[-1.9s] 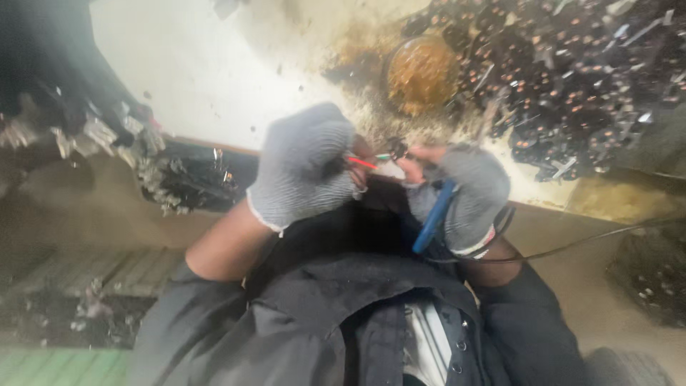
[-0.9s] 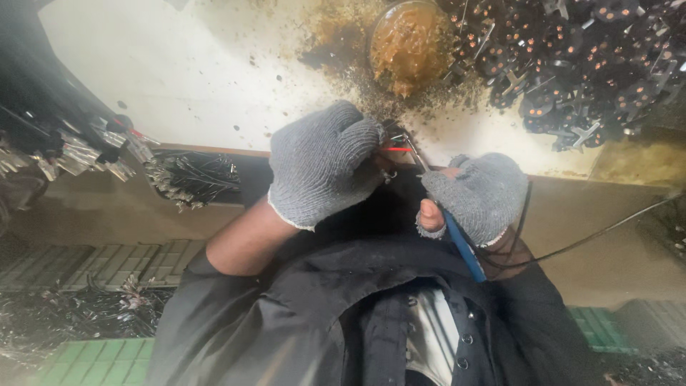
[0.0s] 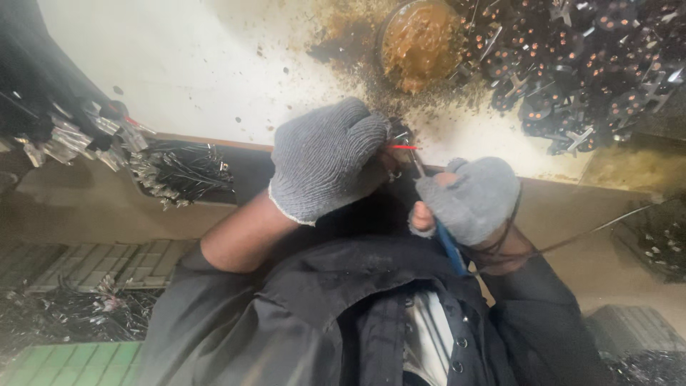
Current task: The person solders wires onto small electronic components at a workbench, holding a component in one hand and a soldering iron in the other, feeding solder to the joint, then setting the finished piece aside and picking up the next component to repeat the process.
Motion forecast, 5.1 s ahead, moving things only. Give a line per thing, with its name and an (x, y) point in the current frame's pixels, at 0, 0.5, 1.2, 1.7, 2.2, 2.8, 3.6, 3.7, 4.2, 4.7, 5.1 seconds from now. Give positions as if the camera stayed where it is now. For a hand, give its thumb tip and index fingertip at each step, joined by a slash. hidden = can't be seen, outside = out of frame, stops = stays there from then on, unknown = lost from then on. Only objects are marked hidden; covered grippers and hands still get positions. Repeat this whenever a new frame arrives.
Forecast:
blue-handled soldering iron: (437, 212) (443, 215) (484, 183) (474, 159) (488, 182) (487, 176) (476, 160) (475, 163) (479, 164) (483, 167) (490, 199)
cable with red and green wires: (396, 147) (398, 144) (399, 144) (402, 145) (397, 164) (401, 164) (334, 41) (339, 41) (346, 44) (343, 56) (371, 198)
small round black component: (398, 129) (399, 127) (399, 127) (397, 125) (411, 134) (406, 121) outside outside outside outside (420, 161)
left hand: (384, 157)/(377, 144) (386, 153)/(378, 142) (387, 156)/(377, 139) (399, 150)/(383, 134) (385, 166)/(383, 158) (385, 175)/(384, 159) (365, 48)/(352, 45) (368, 45)/(352, 43) (384, 42)/(358, 44) (370, 57)/(352, 62) (393, 216)/(376, 210)
right hand: (411, 201)/(425, 199) (411, 197)/(426, 190) (444, 170)/(447, 167) (413, 146)/(422, 130) (407, 181)/(425, 159) (414, 169)/(422, 164) (410, 163)/(413, 157) (410, 161)/(413, 155) (411, 150)/(416, 147) (414, 154)/(423, 147) (425, 159)/(419, 152)

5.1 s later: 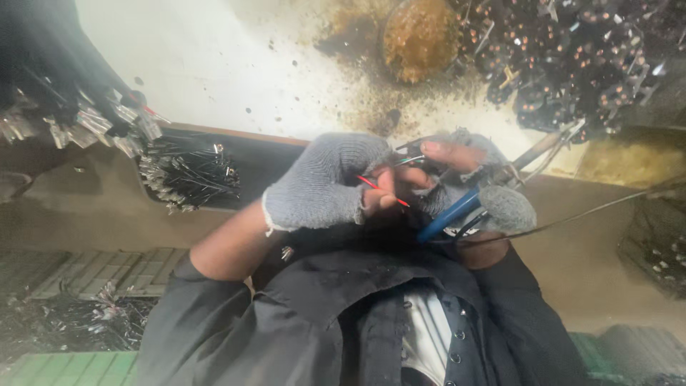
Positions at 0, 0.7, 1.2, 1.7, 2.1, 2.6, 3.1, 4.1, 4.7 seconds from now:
blue-handled soldering iron: (488, 189) (449, 158) (446, 163) (440, 207) (429, 209) (442, 205) (430, 210) (476, 160) (457, 156)
cable with red and green wires: (373, 184) (385, 139) (391, 136) stops
small round black component: (420, 151) (392, 120) stops
left hand: (394, 201)/(377, 197) (381, 148)/(374, 140) (387, 144)/(382, 131) (386, 141)/(381, 128) (390, 139)/(380, 132) (391, 133)/(382, 129) (394, 136)/(384, 130) (388, 141)/(381, 130) (389, 141)/(382, 126)
right hand: (425, 151)/(419, 145) (399, 139)/(411, 128) (399, 152)/(417, 128) (411, 197)/(423, 180) (425, 201)/(423, 206) (416, 190)/(426, 191) (409, 197)/(413, 201) (413, 150)/(415, 137) (410, 147)/(407, 132)

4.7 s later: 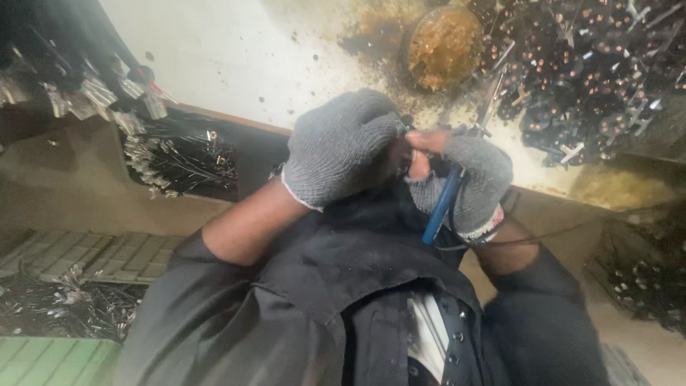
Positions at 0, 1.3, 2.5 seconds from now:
blue-handled soldering iron: (461, 166) (495, 170) (550, 190)
right hand: (415, 154)/(415, 138) (443, 142)/(502, 134) (477, 159)/(526, 149)

